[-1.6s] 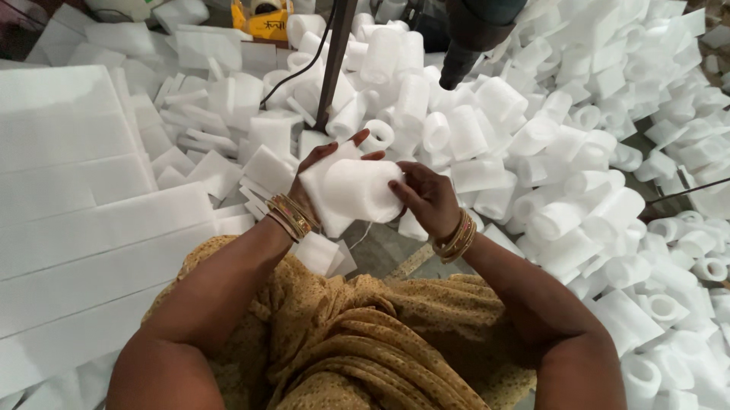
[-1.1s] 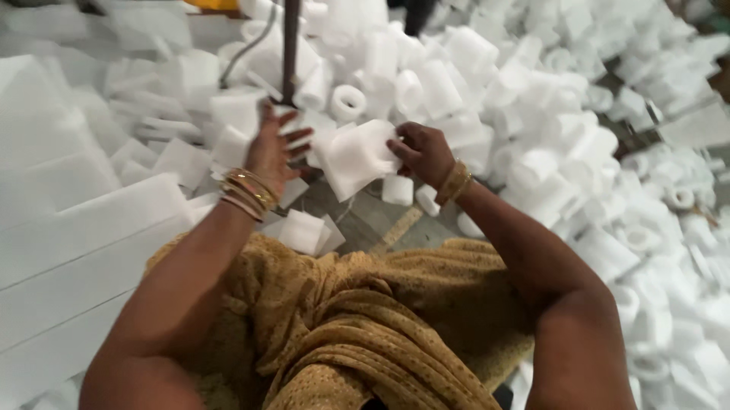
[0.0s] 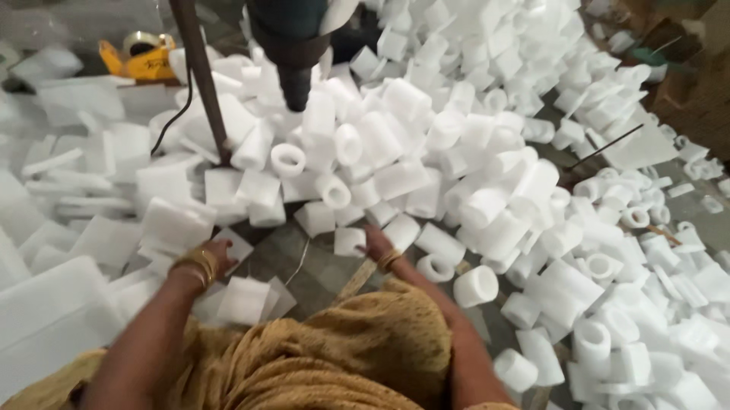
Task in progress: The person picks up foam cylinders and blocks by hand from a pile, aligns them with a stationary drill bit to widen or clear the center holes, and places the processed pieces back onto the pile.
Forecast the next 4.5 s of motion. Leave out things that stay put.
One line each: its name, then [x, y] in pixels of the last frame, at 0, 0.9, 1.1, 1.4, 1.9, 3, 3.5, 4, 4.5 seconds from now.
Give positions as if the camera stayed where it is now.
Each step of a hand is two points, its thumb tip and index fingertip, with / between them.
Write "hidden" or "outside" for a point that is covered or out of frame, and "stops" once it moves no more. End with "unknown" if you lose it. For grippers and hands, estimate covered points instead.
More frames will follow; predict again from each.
white hollow foam cylinder: [349, 241] [363, 250] [374, 208] [316, 214] [293, 244] [316, 213] [296, 171] [290, 131] [291, 133]
white foam square: [244, 301] [278, 267] [293, 236] [273, 244] [239, 260] [264, 252] [274, 209] [266, 166] [261, 161]
left hand: [238, 263]/[230, 242] [275, 259]/[272, 254] [280, 225]/[286, 220] [269, 213]/[278, 197] [257, 225]/[272, 190] [241, 213]/[286, 189] [239, 180]/[290, 162] [236, 140]/[284, 123] [230, 140]/[278, 123]
right hand: [351, 245]/[359, 228] [354, 273]/[366, 220] [371, 244]/[390, 186] [325, 251]/[323, 194] [288, 284]/[311, 247] [311, 238]/[334, 166] [287, 196]/[304, 133] [284, 150]/[299, 93] [287, 149]/[301, 97]

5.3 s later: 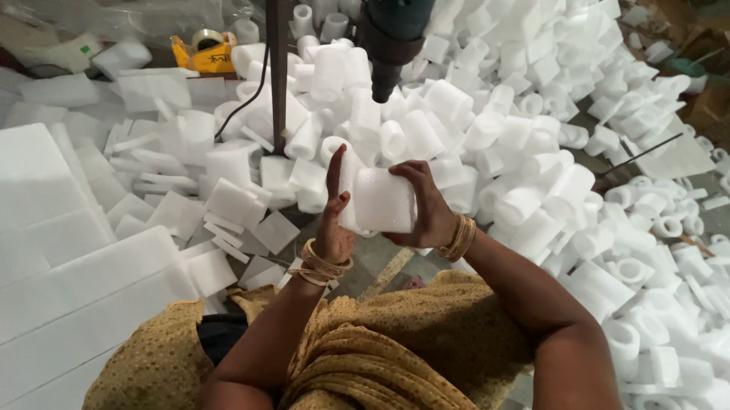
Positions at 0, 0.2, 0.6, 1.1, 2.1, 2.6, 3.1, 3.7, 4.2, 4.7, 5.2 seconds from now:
white hollow foam cylinder: [384, 200] [394, 214] [392, 221] [384, 223] [383, 219] [376, 209] hidden hidden hidden hidden hidden
white foam square: [348, 191] [360, 206] [359, 215] [355, 224] [357, 213] [348, 205] hidden hidden hidden hidden hidden
white hollow foam cylinder: [466, 257] [466, 257] [466, 257] [466, 257] [466, 257] [466, 257] [466, 257] [461, 262] [444, 225] [389, 212] [364, 217]
white foam square: [262, 274] [262, 274] [262, 274] [262, 274] [262, 274] [262, 274] [298, 278] [303, 284] [339, 231] [345, 215] [334, 232]
left hand: [341, 188]/[350, 151] [356, 207]/[362, 159] [341, 207]/[360, 163] [333, 188]/[349, 157] [370, 211]/[375, 172] [345, 191]/[350, 171] [303, 278]/[287, 258] [303, 293]/[290, 264] [326, 238]/[315, 211] [363, 205]/[362, 181] [334, 215]/[347, 188]
right hand: [387, 236]/[397, 167] [393, 247]/[406, 185] [394, 240]/[400, 190] [387, 216]/[388, 191] [386, 255]/[381, 226] [400, 203]/[382, 185] [610, 143]/[594, 136] [440, 275]/[451, 265] [437, 228]/[455, 231] [388, 239]/[392, 177] [377, 245]/[368, 189]

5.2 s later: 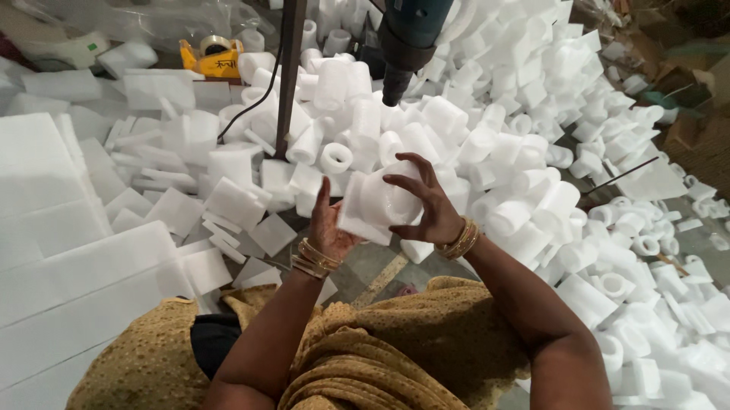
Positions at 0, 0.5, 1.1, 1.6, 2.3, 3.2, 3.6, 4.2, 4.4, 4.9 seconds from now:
white hollow foam cylinder: [391, 196] [393, 191] [399, 179] [389, 175] [384, 120] [381, 134] [380, 176] [374, 197] [372, 199] [367, 200]
white foam square: [359, 212] [369, 213] [375, 208] [367, 201] [362, 142] [357, 148] [346, 179] [345, 189] [343, 192] [334, 197]
left hand: [349, 205]/[359, 182] [351, 203]/[364, 186] [342, 189]/[361, 177] [332, 171]/[367, 171] [318, 121]/[366, 132] [318, 130]/[362, 134] [318, 158]/[357, 147] [322, 189]/[349, 157] [322, 189]/[344, 155] [325, 177]/[334, 141]
right hand: [391, 234]/[387, 177] [384, 226]/[407, 155] [385, 211]/[403, 151] [377, 208]/[394, 148] [378, 147]/[391, 100] [376, 160]/[398, 110] [375, 212]/[401, 155] [370, 230]/[397, 170] [364, 231]/[391, 171] [375, 198]/[378, 176]

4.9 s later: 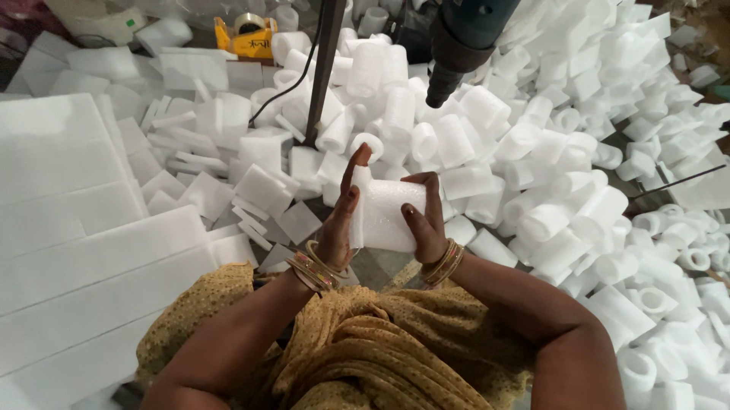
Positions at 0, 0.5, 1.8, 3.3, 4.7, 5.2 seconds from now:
white hollow foam cylinder: [394, 215] [385, 230] [372, 203] hidden hidden hidden
white foam square: [359, 208] [353, 218] [342, 204] hidden hidden hidden
white hollow foam cylinder: hidden hidden hidden [442, 234] [399, 205] [401, 201]
white foam square: [331, 271] [331, 271] [331, 271] [346, 274] [363, 220] [326, 252]
left hand: [351, 188]/[362, 147] [351, 181]/[379, 169] [340, 168]/[355, 162] [331, 294]/[321, 269] [361, 195]/[369, 176] [351, 192]/[365, 177]
right hand: [402, 208]/[406, 183] [386, 255]/[395, 207] [397, 197]/[389, 170] [419, 255]/[425, 228] [411, 219]/[407, 155] [393, 241]/[406, 162]

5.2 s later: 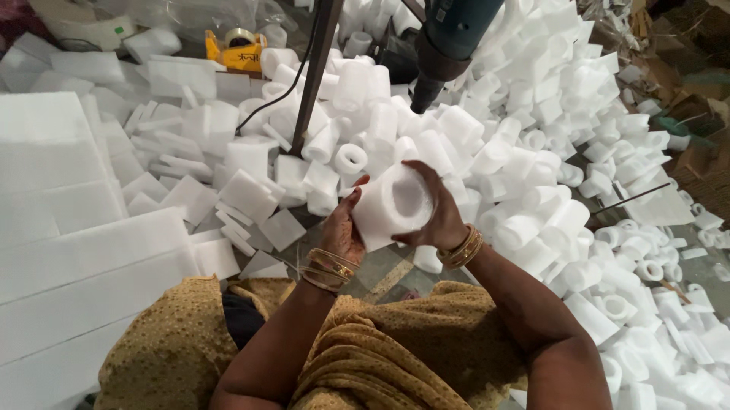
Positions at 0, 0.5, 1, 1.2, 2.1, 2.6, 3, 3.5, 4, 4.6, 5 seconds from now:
white hollow foam cylinder: [400, 202] [406, 194] [395, 170] [400, 152] [406, 133] [398, 162] [427, 210] [440, 235] [420, 238] [416, 241] [387, 219]
white foam square: [367, 219] [374, 214] [373, 194] [376, 175] [379, 152] [372, 172] [402, 191] [410, 222] [399, 234] [392, 231] [361, 221]
left hand: [355, 190]/[368, 177] [342, 185]/[367, 177] [344, 167]/[374, 163] [347, 147]/[381, 147] [352, 125]/[383, 127] [348, 146]/[372, 141] [396, 197]/[403, 151] [413, 234]/[413, 178] [400, 211]/[409, 170] [404, 206]/[417, 178] [361, 188]/[374, 179]
right hand: [395, 238]/[411, 162] [397, 217]/[419, 163] [390, 188]/[406, 144] [396, 167]/[410, 126] [403, 148]/[420, 106] [393, 187]/[413, 132] [424, 245]/[451, 178] [445, 247]/[453, 205] [437, 226]/[428, 205] [415, 248]/[422, 212] [408, 218]/[397, 188]

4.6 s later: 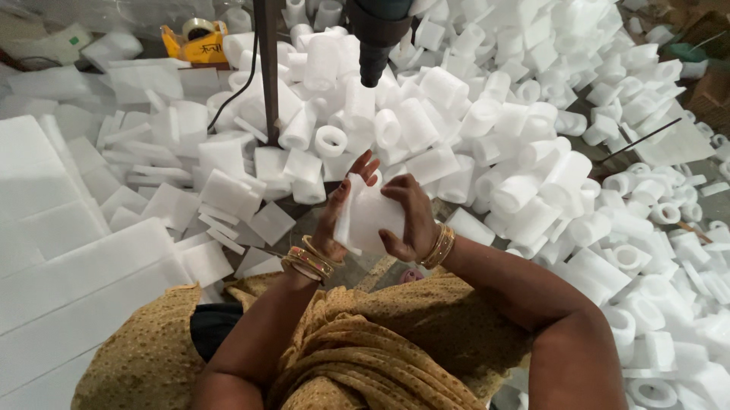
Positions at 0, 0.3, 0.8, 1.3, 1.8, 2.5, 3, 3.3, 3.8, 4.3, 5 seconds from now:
white hollow foam cylinder: [378, 220] [357, 198] hidden hidden hidden hidden hidden hidden hidden hidden hidden
white foam square: [348, 214] [330, 204] hidden hidden hidden hidden hidden hidden hidden hidden hidden
white hollow foam cylinder: [420, 229] [420, 229] [420, 229] [420, 229] [403, 235] [401, 196] [336, 178] [330, 195] [348, 193] [371, 173] [364, 149]
white foam square: [230, 196] [230, 196] [230, 196] [212, 180] [224, 189] [322, 203] [300, 191] [290, 210] [315, 221] [334, 211] [342, 180]
left hand: [354, 187]/[372, 153] [323, 170]/[341, 157] [267, 227]/[253, 227] [231, 194]/[196, 192] [235, 190]/[195, 193] [317, 200]/[311, 186] [295, 177]/[311, 161] [293, 185]/[304, 164] [310, 190]/[330, 175] [314, 182]/[334, 167] [299, 147]/[341, 146]
right hand: [380, 227]/[382, 188] [377, 195]/[361, 165] [467, 176]/[465, 172] [440, 187]/[437, 174] [392, 238]/[409, 218] [407, 201]/[417, 188] [352, 217]/[353, 169] [350, 235]/[347, 194] [361, 240]/[355, 150] [366, 206]/[379, 131] [359, 174]/[371, 116]

